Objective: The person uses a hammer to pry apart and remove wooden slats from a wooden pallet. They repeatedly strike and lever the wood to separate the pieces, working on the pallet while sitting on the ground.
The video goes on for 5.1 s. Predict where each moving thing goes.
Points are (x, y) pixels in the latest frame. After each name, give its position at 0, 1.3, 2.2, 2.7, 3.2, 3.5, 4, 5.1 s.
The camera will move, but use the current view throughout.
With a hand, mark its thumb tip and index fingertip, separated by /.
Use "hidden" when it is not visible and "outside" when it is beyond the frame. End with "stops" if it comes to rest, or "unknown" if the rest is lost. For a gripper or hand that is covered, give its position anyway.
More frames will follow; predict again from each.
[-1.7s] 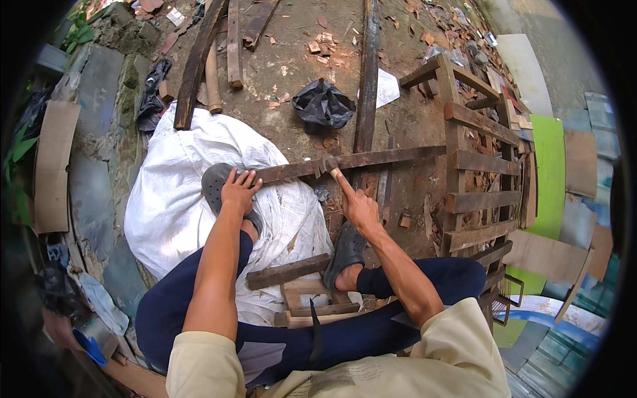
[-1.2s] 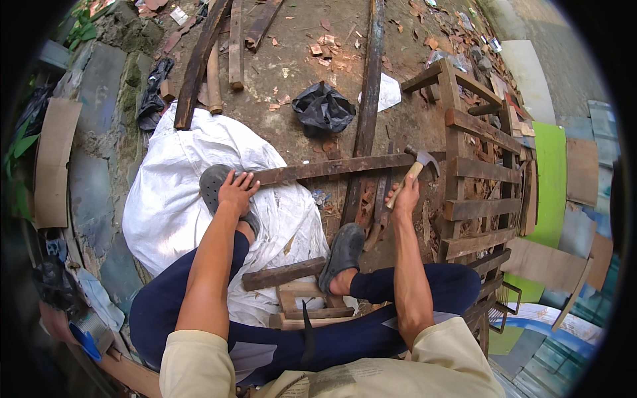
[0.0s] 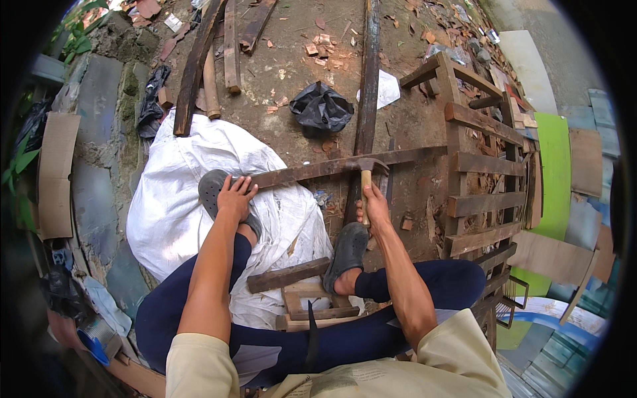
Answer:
claw hammer with wooden handle: (366, 181) (339, 180) (342, 178) (369, 176) (330, 200) (378, 174) (354, 175) (376, 217)
left hand: (247, 205)/(256, 186) (247, 203)/(258, 185) (249, 205)/(260, 184) (249, 207)/(257, 185) (246, 204)/(256, 184) (247, 205)/(256, 184) (248, 207)/(255, 181) (283, 279)/(283, 257)
right hand: (367, 184)/(366, 180) (332, 203)/(333, 181) (351, 191)/(356, 171) (376, 181)/(368, 181) (341, 204)/(334, 203) (367, 180)/(362, 180) (357, 176)/(352, 177) (371, 231)/(378, 215)

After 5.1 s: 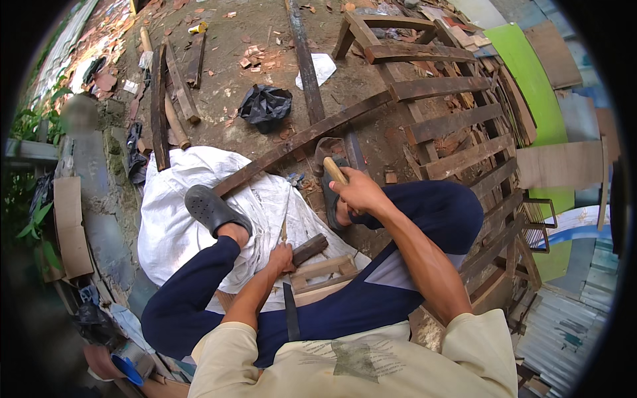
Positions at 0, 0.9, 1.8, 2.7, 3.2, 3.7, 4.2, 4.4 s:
claw hammer with wooden handle: (334, 171) (334, 157) (283, 132) (306, 136) (304, 138) (302, 136) (301, 137) (295, 135)
short dark wooden block: (299, 255) (266, 197) (275, 170) (279, 156) stops
left hand: (294, 270)/(288, 250) (276, 193)/(257, 191) (282, 177)/(267, 177) (292, 163)/(275, 168) (291, 164)/(275, 174) (296, 163)/(275, 173) (311, 173)/(282, 178) (310, 171)/(281, 176)
right hand: (332, 184)/(339, 170) (328, 175)/(339, 172) (285, 143)/(294, 153) (316, 146)/(327, 145) (313, 142)/(323, 137) (312, 135)/(325, 129) (301, 134)/(331, 129) (294, 133)/(326, 124)

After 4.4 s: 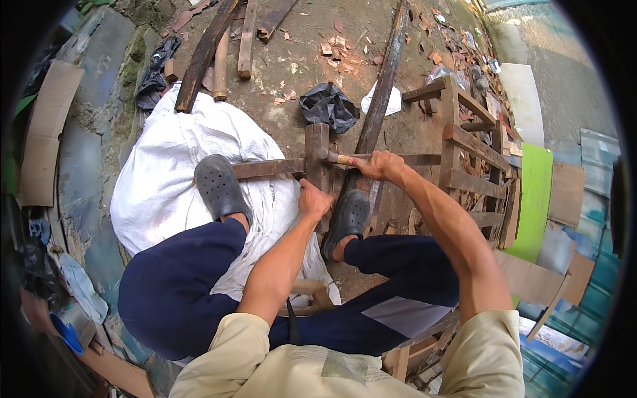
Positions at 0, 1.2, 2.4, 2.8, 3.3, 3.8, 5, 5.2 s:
claw hammer with wooden handle: (344, 159) (344, 175) stops
short dark wooden block: (317, 167) (309, 187) (307, 187) (308, 179) (312, 179) (311, 183) (315, 182) (315, 180)
left hand: (334, 195)/(301, 183) (321, 206)/(288, 187) (321, 204)/(291, 189) (321, 199)/(293, 189) (322, 199)/(295, 184) (326, 200)/(299, 191) (329, 203)/(302, 200) (328, 203)/(300, 198)
right hand: (349, 160)/(375, 165) (365, 179)/(358, 178) (363, 180)/(361, 178) (365, 179)/(364, 177) (368, 180)/(364, 177) (360, 179)/(372, 184) stops

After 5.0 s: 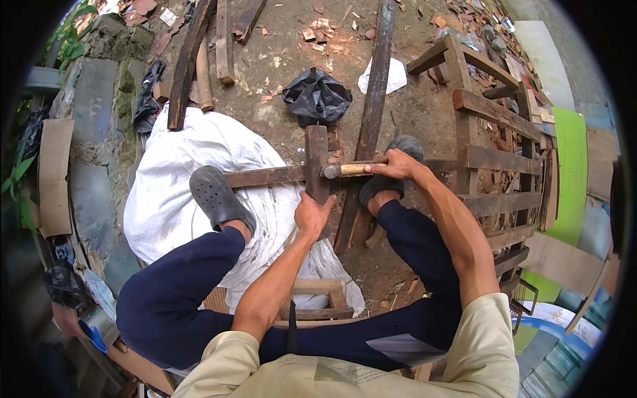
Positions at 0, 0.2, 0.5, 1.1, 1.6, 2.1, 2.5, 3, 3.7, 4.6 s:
claw hammer with wooden handle: (350, 170) (345, 169) (347, 170) (348, 171) (342, 171) (343, 170) (351, 171) (346, 169) (335, 166) (344, 175)
left hand: (334, 198)/(306, 197) (333, 198)/(305, 196) (335, 200)/(309, 195) (332, 199)/(304, 194) (332, 199)/(303, 194) (333, 200)/(306, 194) (332, 200)/(302, 192) (334, 200)/(307, 193) (325, 192)/(296, 185) (365, 183)/(357, 176)
right hand: (365, 170)/(382, 169) (360, 171)/(385, 169) (357, 175)/(390, 169) (362, 172)/(388, 168) (356, 176)/(386, 170) (355, 174)/(389, 172) (364, 174)/(386, 172) (357, 175)/(389, 174) (348, 170)/(376, 165) (419, 161)/(403, 178)

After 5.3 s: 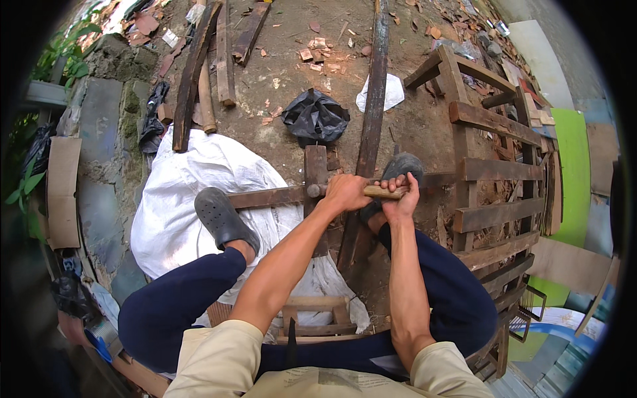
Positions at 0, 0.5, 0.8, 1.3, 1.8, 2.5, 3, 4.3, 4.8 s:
claw hammer with wooden handle: (350, 191) (343, 178) (347, 176) (333, 177) (357, 168) (386, 195) (386, 193) (347, 188) (306, 225)
short dark wooden block: (317, 199) (317, 198) (320, 188) (306, 189) (290, 195) (286, 199) (286, 198) (288, 194) (276, 199)
left hand: (367, 198)/(364, 187) (319, 211)/(302, 191) (326, 233)/(297, 220) (328, 227)/(295, 208) (307, 232)/(277, 212) (301, 236)/(272, 217) (298, 235)/(268, 214) (309, 225)/(275, 212) (286, 235)/(259, 215)
right hand: (408, 169)/(400, 185) (354, 190)/(373, 179) (357, 191)/(372, 179) (343, 190)/(354, 181) (356, 179)/(360, 186) (376, 195)/(369, 198) (371, 195)/(368, 195) (342, 207)/(356, 184) (316, 237)/(308, 217)

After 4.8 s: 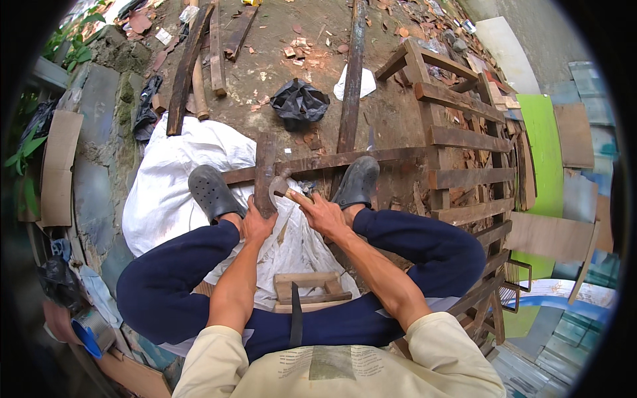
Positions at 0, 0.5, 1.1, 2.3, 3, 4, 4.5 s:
claw hammer with wooden handle: (296, 197) (307, 174) (338, 171) (303, 175) (344, 164) (343, 164) (337, 165)
short dark wooden block: (265, 179) (265, 180) (263, 179) (261, 180) (271, 175) (300, 163) (299, 165)
left hand: (276, 212)/(249, 194) (277, 211)/(253, 199) (278, 210)/(250, 200) (275, 211)/(243, 195) (292, 205)/(261, 195) (321, 195)/(286, 179) (308, 178)/(287, 178)
right hand: (305, 208)/(297, 189) (305, 188)/(306, 168) (339, 178)/(340, 171) (304, 194)/(299, 174) (352, 180)/(352, 160) (345, 174)/(348, 166) (338, 175)/(342, 168)

